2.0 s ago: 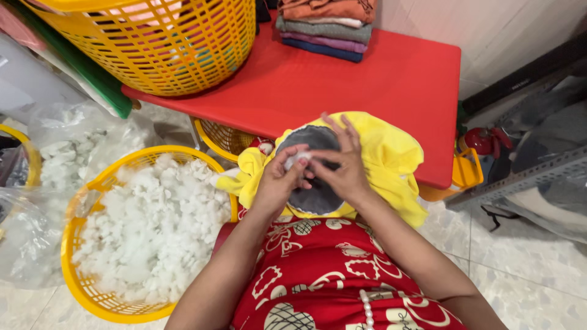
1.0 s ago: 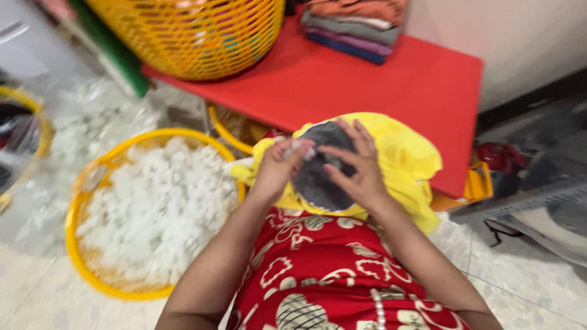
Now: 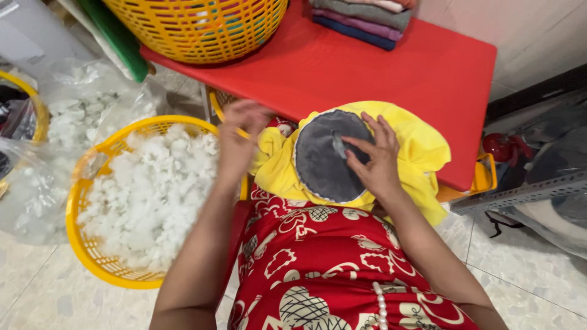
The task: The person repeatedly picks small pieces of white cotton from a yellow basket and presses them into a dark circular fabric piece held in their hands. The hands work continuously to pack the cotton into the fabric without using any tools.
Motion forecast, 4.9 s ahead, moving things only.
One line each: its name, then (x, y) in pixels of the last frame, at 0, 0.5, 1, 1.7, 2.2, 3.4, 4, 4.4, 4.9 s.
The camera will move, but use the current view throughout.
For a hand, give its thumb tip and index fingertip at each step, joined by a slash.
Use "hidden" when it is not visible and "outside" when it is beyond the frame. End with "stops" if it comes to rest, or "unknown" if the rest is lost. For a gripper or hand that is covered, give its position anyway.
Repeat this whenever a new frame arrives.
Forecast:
yellow plush fabric with dark gray circular patch: (339, 160) (347, 164) (352, 166) (354, 163) (352, 161) (346, 164) (351, 159) (348, 164) (343, 160)
white cotton tuft: hidden hidden hidden (349, 145) (350, 143) (340, 141) (305, 132) (333, 145) (310, 135)
left hand: (263, 121)/(266, 120) (339, 154)/(338, 139) (348, 146)/(342, 135) (347, 151)/(342, 136) (346, 152)/(341, 144) (338, 150)/(331, 141) (309, 135)/(313, 126) (344, 151)/(341, 140) (307, 134)/(307, 128)
right hand: (348, 156)/(345, 140) (349, 147)/(357, 133) (360, 146)/(369, 130) (359, 144)/(367, 127) (361, 145)/(368, 128) (346, 151)/(345, 136) (368, 132)/(364, 127) (357, 149)/(347, 138) (337, 157)/(332, 137)

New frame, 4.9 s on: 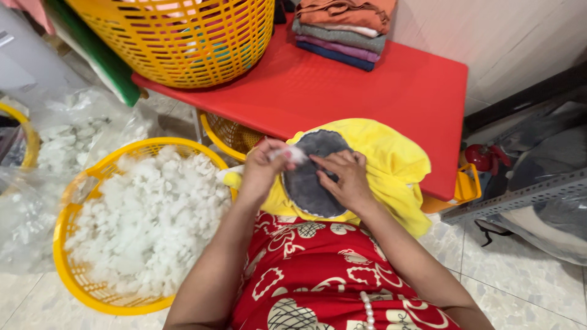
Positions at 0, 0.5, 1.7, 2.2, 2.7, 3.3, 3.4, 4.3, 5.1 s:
yellow plush fabric with dark gray circular patch: (323, 178) (321, 177) (324, 178) (331, 182) (339, 182) (328, 181) (327, 182) (323, 180) (323, 179)
white cotton tuft: hidden hidden (324, 161) (327, 159) (337, 160) (321, 159) (318, 158) (317, 162) (316, 157)
left hand: (288, 154)/(287, 148) (193, 201)/(194, 196) (294, 158)/(293, 153) (335, 167)/(320, 153) (336, 168)/(333, 164) (320, 168)/(312, 153) (320, 167)/(311, 153) (308, 167)/(309, 151) (306, 158)/(322, 145)
right hand: (317, 175)/(311, 156) (320, 178)/(313, 161) (333, 158)/(339, 148) (338, 158)/(337, 156) (351, 158)/(350, 157) (335, 161)/(335, 155) (332, 161)/(333, 155) (325, 175)/(319, 153) (329, 168)/(329, 162)

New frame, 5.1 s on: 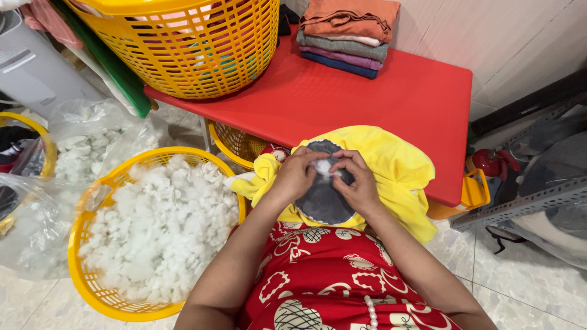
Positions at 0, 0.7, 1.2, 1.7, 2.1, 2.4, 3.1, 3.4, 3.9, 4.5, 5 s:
white cotton tuft: (322, 167) (315, 166) (245, 138) hidden hidden hidden hidden hidden hidden hidden hidden
white cotton tuft: hidden hidden (329, 165) (328, 167) (328, 167) (330, 165) (325, 164) (327, 166) (317, 164) (331, 170) (279, 155)
left hand: (312, 168)/(327, 155) (316, 165)/(316, 161) (239, 143)/(236, 139) (193, 199)/(177, 201) (213, 152)/(195, 137) (326, 172)/(322, 156) (303, 155)/(299, 150) (332, 173)/(326, 156) (310, 159)/(310, 158) (330, 175)/(325, 163) (279, 156)/(284, 156)

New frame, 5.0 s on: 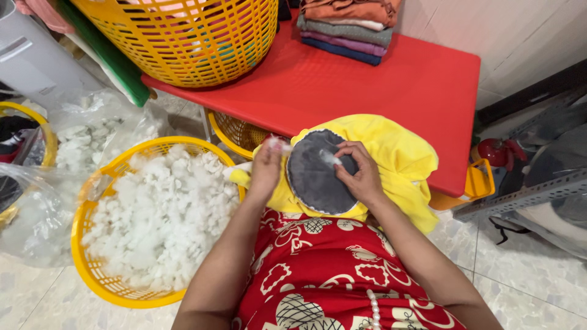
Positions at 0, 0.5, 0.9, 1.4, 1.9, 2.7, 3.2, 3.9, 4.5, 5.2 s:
white cotton tuft: (280, 145) (187, 193) hidden hidden hidden hidden hidden hidden hidden hidden
left hand: (279, 146)/(285, 146) (192, 192)/(185, 189) (234, 226)/(224, 212) (231, 219)/(227, 200) (302, 168)/(305, 160) (329, 164)/(327, 157) (336, 169)/(330, 150) (328, 167)/(323, 161) (323, 171)/(318, 156) (326, 170)/(322, 161)
right hand: (337, 166)/(339, 157) (338, 169)/(340, 159) (341, 166)/(342, 157) (341, 166)/(344, 154) (340, 170)/(344, 149) (337, 169)/(343, 149) (338, 171)/(347, 161) (342, 168)/(344, 161) (330, 166)/(329, 151) (326, 160)/(324, 151)

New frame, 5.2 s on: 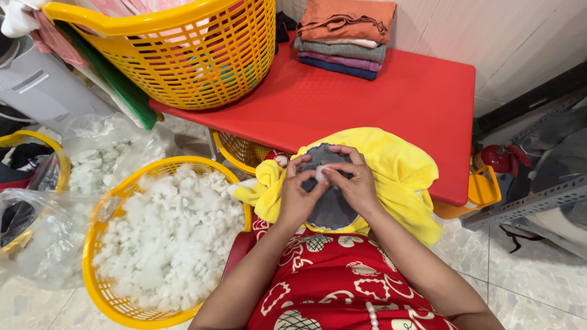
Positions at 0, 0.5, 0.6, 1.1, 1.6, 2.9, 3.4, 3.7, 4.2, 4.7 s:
white cotton tuft: (321, 173) (282, 159) (293, 165) (316, 173) (313, 168) hidden hidden hidden hidden hidden
left hand: (326, 183)/(322, 175) (284, 163)/(285, 158) (292, 167)/(293, 158) (329, 175)/(319, 166) (310, 166)/(310, 168) (206, 225)/(186, 218) (214, 224)/(209, 226) (215, 182)/(209, 185) (335, 179)/(326, 161) (339, 180)/(328, 164)
right hand: (326, 173)/(323, 165) (328, 181)/(324, 166) (327, 183)/(324, 164) (335, 183)/(332, 157) (334, 182)/(331, 158) (342, 184)/(336, 163) (342, 182)/(336, 162) (340, 183)/(336, 161) (339, 184)/(338, 157) (338, 187)/(338, 156)

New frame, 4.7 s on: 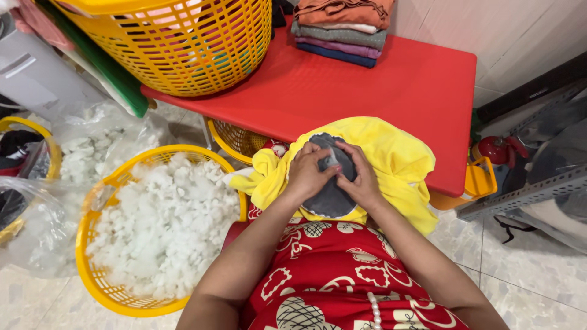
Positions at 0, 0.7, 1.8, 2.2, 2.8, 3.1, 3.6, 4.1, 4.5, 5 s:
white cotton tuft: (329, 160) (326, 165) (319, 166) (313, 156) (323, 157) (304, 158) (316, 163) (304, 165) (314, 161) (310, 162)
left hand: (339, 169)/(329, 152) (324, 176)/(319, 162) (313, 163)/(312, 164) (303, 157)/(302, 155) (325, 166)/(315, 150) (302, 158)/(298, 147) (315, 170)/(300, 142) (301, 164)/(296, 146) (318, 168)/(317, 153) (309, 162)/(310, 158)
right hand: (339, 175)/(339, 143) (332, 175)/(330, 157) (328, 176)/(329, 162) (329, 175)/(332, 156) (327, 169)/(332, 162) (322, 176)/(323, 163) (322, 170)/(321, 157) (346, 158)/(345, 152) (327, 165)/(332, 152) (325, 170)/(326, 165)

